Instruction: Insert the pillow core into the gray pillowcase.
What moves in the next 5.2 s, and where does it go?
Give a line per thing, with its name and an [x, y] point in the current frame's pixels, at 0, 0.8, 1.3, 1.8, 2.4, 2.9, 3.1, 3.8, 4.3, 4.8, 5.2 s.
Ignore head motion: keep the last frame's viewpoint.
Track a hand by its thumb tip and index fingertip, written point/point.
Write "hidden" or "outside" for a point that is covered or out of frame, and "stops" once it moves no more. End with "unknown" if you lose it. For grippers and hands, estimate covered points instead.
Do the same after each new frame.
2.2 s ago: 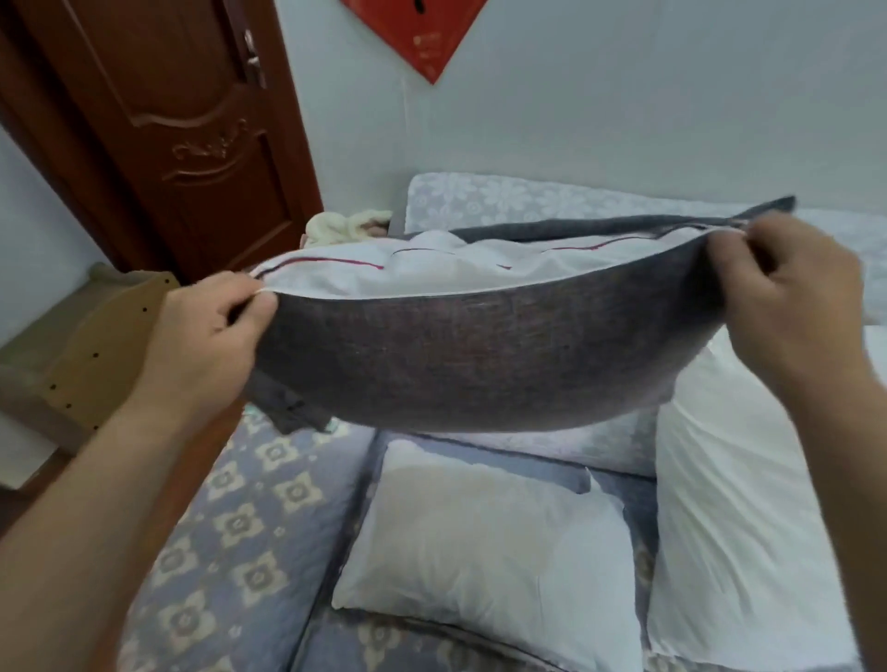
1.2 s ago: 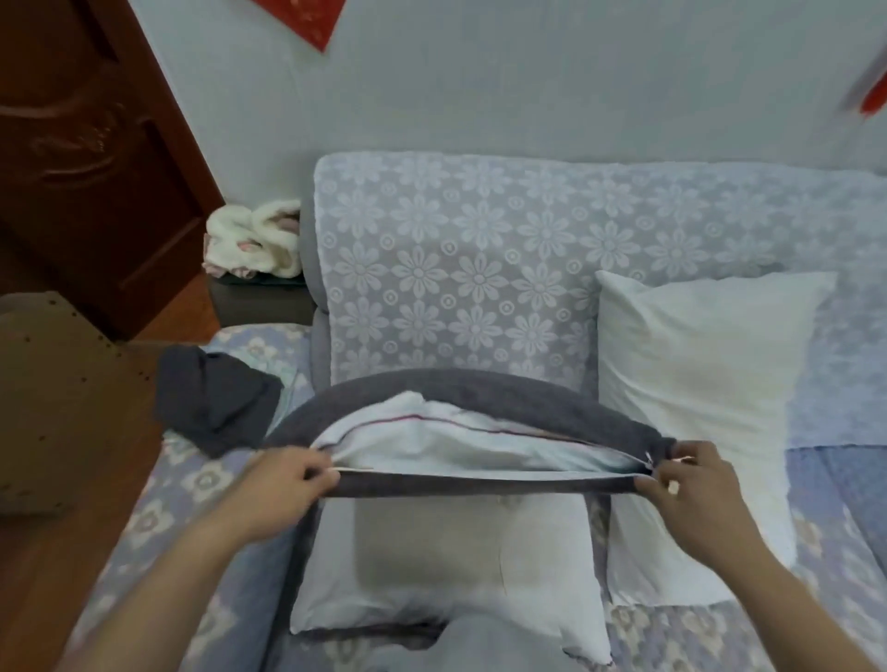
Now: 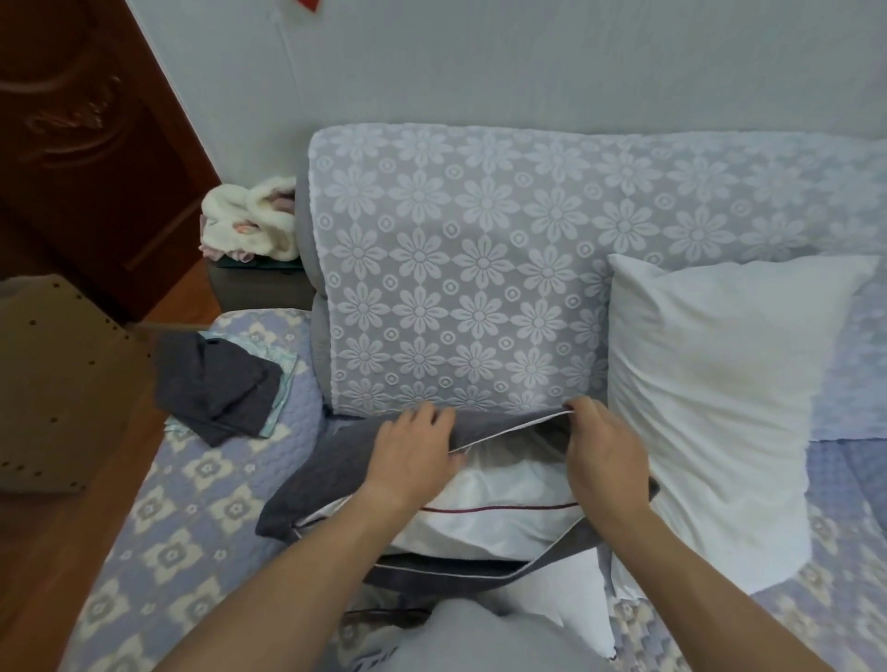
gray pillowcase with white pillow core: [464, 499] [491, 462] [479, 466] [482, 406] [492, 522] [499, 526] [498, 521] [509, 547] [540, 567] [550, 629] [555, 652]
left hand: [455, 445]/[441, 418] [335, 431]/[348, 427] [303, 431]/[316, 439] [297, 355]/[310, 361] [432, 505]/[430, 488] [449, 516]/[448, 464] [435, 476]/[436, 445] [401, 493]/[384, 493] [379, 534]/[380, 513] [730, 662]/[698, 630] [749, 661]/[716, 657]
right hand: [590, 436]/[580, 423] [663, 494]/[652, 458] [665, 448]/[654, 445] [702, 344]/[688, 377] [655, 445]/[657, 477] [684, 475]/[684, 510] [691, 487]/[686, 510] [690, 568]/[685, 542] [740, 557]/[732, 561] [737, 604]/[750, 610] [742, 610]/[753, 619]

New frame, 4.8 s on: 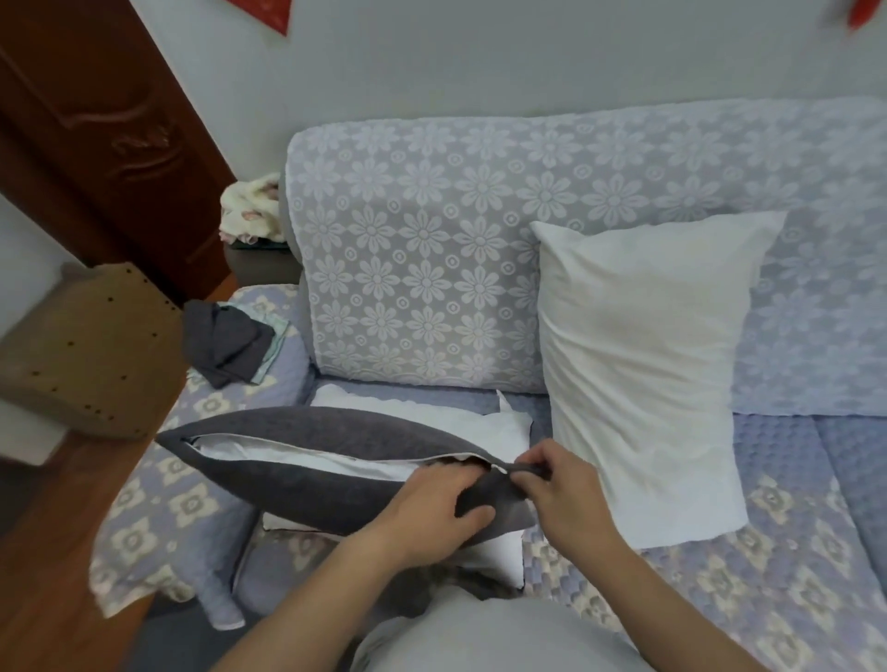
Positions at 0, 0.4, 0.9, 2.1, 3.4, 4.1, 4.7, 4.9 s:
gray pillowcase with white pillow core: [353, 468] [351, 482] [331, 479] [311, 488] [340, 474] [359, 467] [346, 455] [345, 457]
left hand: [494, 509]/[486, 493] [514, 513]/[492, 510] [469, 486]/[461, 489] [438, 457]/[426, 475] [396, 459]/[384, 477] [418, 449]/[412, 470] [418, 442]/[411, 460] [422, 453]/[409, 460]
right hand: [519, 474]/[517, 473] [522, 479]/[522, 482] [485, 509]/[476, 477] [471, 454]/[473, 479] [519, 436]/[511, 445] [450, 492]/[452, 469] [445, 461]/[438, 460] [449, 471]/[438, 462]

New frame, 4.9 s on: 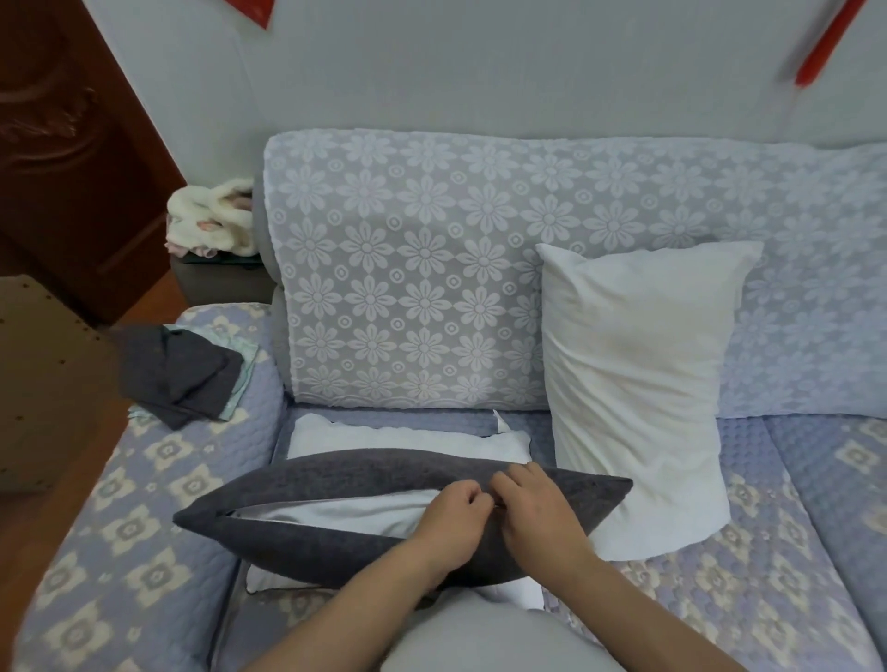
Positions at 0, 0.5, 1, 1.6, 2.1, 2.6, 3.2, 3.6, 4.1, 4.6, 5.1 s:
gray pillowcase with white pillow core: [395, 513] [391, 523] [391, 534] [393, 536] [394, 529] [438, 514] [436, 519] [433, 525] [415, 513] [430, 510] [393, 483]
left hand: [484, 499]/[477, 511] [471, 495]/[465, 515] [482, 525]/[480, 518] [472, 526]/[469, 532] [444, 500]/[447, 505] [420, 483]/[423, 490] [424, 506]/[425, 511] [431, 498]/[426, 506] [424, 490]/[444, 485] [415, 499]/[451, 467] [467, 515]/[477, 454]
right hand: [510, 515]/[501, 507] [486, 506]/[485, 510] [486, 506]/[479, 512] [493, 522]/[498, 530] [507, 519]/[501, 517] [520, 487]/[519, 492] [514, 488]/[517, 500] [493, 499]/[497, 495] [441, 495]/[443, 498] [493, 506]/[489, 494] [482, 487]/[478, 479]

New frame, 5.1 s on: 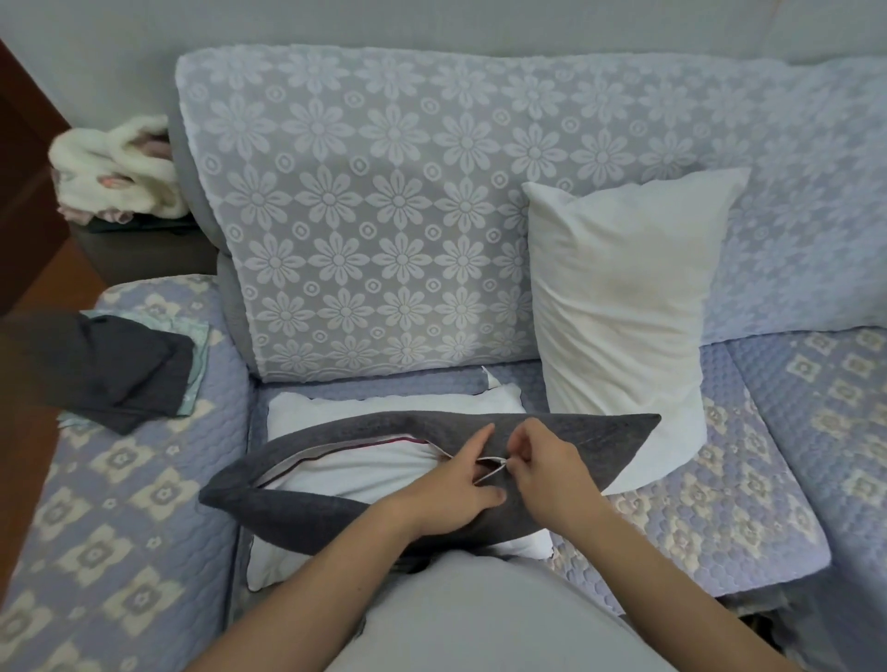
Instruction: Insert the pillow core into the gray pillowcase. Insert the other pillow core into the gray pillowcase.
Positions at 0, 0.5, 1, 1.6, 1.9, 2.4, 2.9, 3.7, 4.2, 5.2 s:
gray pillowcase with white pillow core: [416, 468] [402, 467] [392, 465] [387, 467] [427, 466] [405, 486] [417, 478] [433, 470] [680, 439] [748, 422]
left hand: [503, 492]/[500, 424] [508, 452]/[509, 445] [498, 450]/[496, 445] [491, 439]/[489, 451] [459, 436]/[456, 449] [417, 440]/[409, 450] [286, 474]/[286, 478] [277, 413]/[281, 429] [756, 325]/[730, 323] [624, 456]/[621, 464]
right hand: [514, 459]/[511, 452] [520, 448]/[514, 434] [511, 454]/[514, 449] [520, 473]/[529, 459] [536, 452]/[548, 448] [438, 464]/[442, 441] [430, 461]/[434, 459] [553, 473]/[539, 467] outside [746, 393]/[726, 384]

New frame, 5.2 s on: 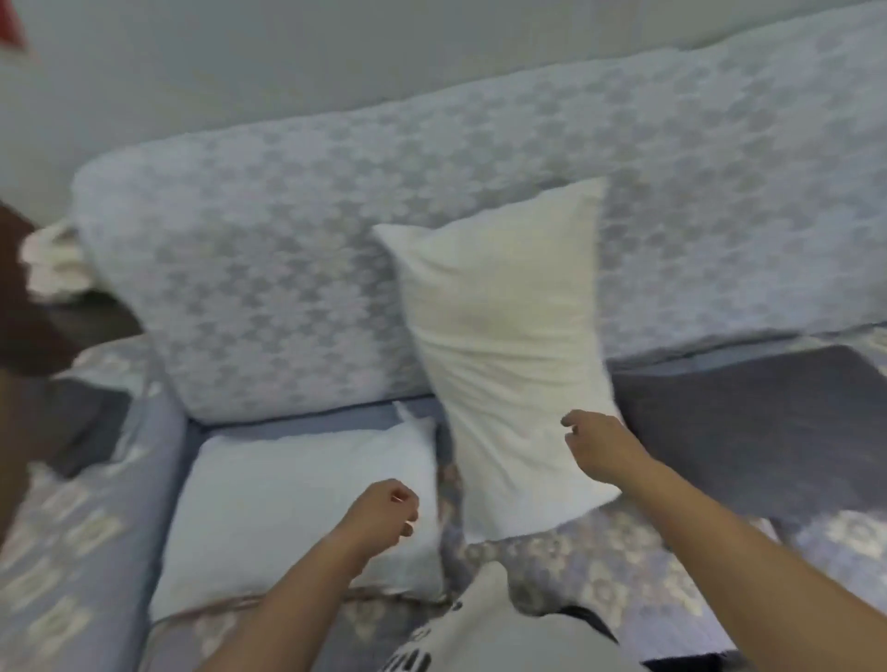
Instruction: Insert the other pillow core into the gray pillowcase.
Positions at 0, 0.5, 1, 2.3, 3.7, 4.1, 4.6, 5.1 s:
empty gray pillowcase: [76, 423] [76, 423] [76, 423] outside [250, 501] [298, 516] [320, 523] [315, 541]
left hand: [411, 507]/[413, 515] [124, 617]/[123, 629] [110, 468]/[84, 448] outside [66, 640]/[82, 609] [199, 629]/[202, 604] [280, 500]/[272, 482] [298, 531]/[285, 507]
right hand: [572, 432]/[565, 420] [294, 548]/[313, 525] [252, 500]/[287, 465] outside [404, 552]/[396, 507] [412, 535]/[413, 519] [409, 425]/[428, 424] [425, 546]/[414, 550]

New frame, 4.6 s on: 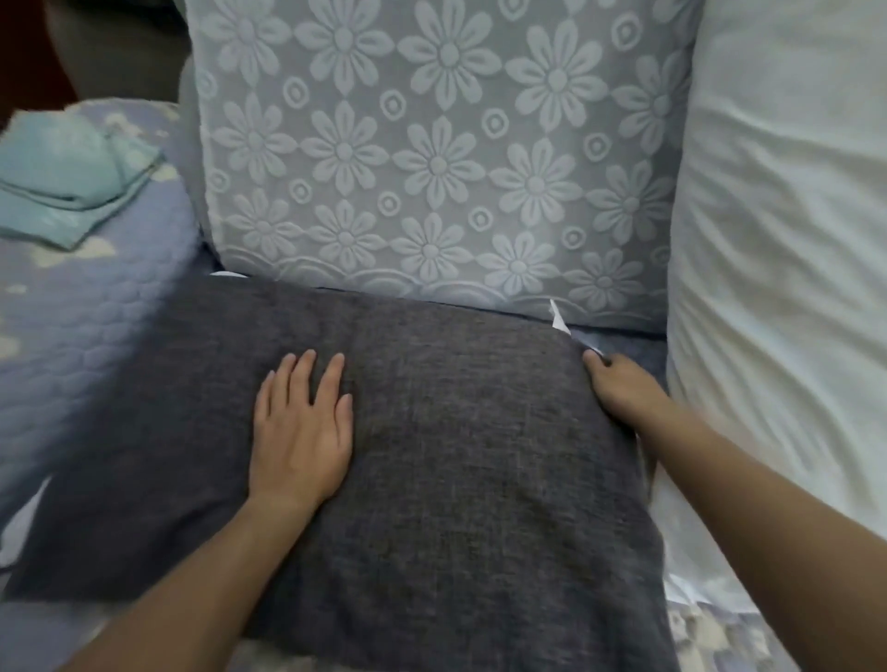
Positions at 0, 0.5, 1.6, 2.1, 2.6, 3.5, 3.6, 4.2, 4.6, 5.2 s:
empty gray pillowcase: [374, 471] [397, 549] [377, 567] [401, 533] [371, 520] [365, 605] [384, 613] [521, 561] [620, 651] outside
left hand: [340, 400]/[328, 367] [369, 465]/[356, 409] [458, 590]/[453, 575] [219, 583]/[121, 506] [2, 557]/outside [111, 525]/[131, 494] [64, 501]/[107, 468] [367, 514]/[347, 418] [457, 615]/[448, 590] [416, 638]/[472, 639]
right hand: [585, 350]/[600, 366] [686, 588]/[706, 596] [715, 637]/[718, 647] [692, 573]/[698, 585] [474, 610]/[438, 558] [568, 648]/[526, 580] [614, 632]/[581, 568] [774, 538]/[792, 443] [511, 669]/[505, 615] outside

